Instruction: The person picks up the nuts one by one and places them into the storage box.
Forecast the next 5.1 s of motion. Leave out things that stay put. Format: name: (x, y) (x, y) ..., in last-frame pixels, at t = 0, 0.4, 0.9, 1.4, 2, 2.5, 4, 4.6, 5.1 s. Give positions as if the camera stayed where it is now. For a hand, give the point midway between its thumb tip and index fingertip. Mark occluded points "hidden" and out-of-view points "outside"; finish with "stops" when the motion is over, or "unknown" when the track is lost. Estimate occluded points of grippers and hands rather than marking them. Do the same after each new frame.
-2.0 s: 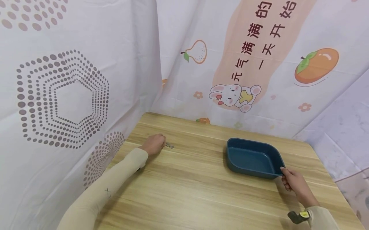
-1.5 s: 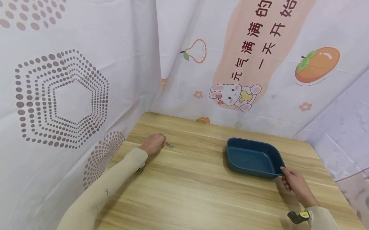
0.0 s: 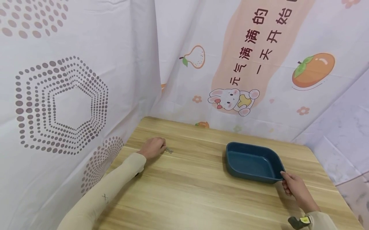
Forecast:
left hand: (163, 149) (164, 148) (166, 148) (166, 147) (170, 147) (173, 147) (181, 147) (185, 147) (190, 146)

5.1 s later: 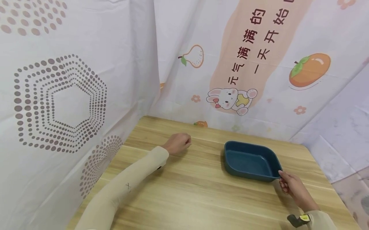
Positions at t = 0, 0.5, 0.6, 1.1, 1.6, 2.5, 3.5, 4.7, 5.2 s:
left hand: (189, 145) (193, 145) (194, 145) (196, 146) (200, 146) (206, 149) (214, 151) (223, 156) (225, 157)

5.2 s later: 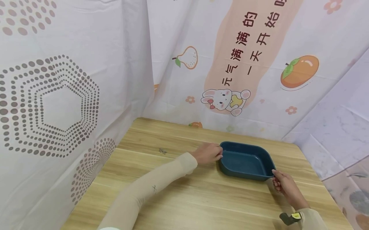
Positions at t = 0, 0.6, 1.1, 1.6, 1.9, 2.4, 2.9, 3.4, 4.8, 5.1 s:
left hand: (220, 158) (223, 160) (223, 161) (222, 159) (219, 157) (206, 152) (196, 151) (190, 151) (161, 151) (159, 153)

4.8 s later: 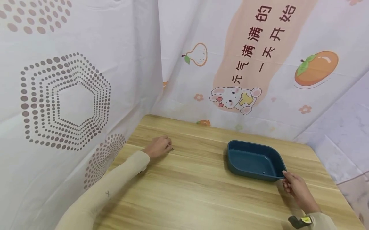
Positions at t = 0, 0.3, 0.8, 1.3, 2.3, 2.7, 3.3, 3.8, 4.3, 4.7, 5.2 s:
small silver metal nut: hidden hidden hidden hidden hidden hidden hidden (165, 147) (168, 145) (172, 145) (176, 145)

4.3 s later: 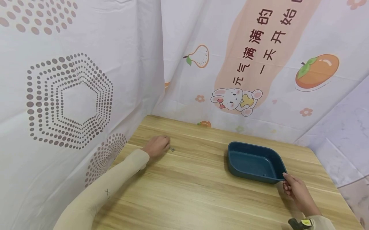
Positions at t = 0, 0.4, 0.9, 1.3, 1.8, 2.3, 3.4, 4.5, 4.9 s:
small silver metal nut: (169, 146) (172, 146) (177, 145) (181, 145) (185, 145) (189, 146) (196, 146) (204, 147) (207, 148)
left hand: (167, 146) (170, 146) (176, 145) (180, 145) (184, 145) (188, 146) (195, 146) (203, 148) (206, 149)

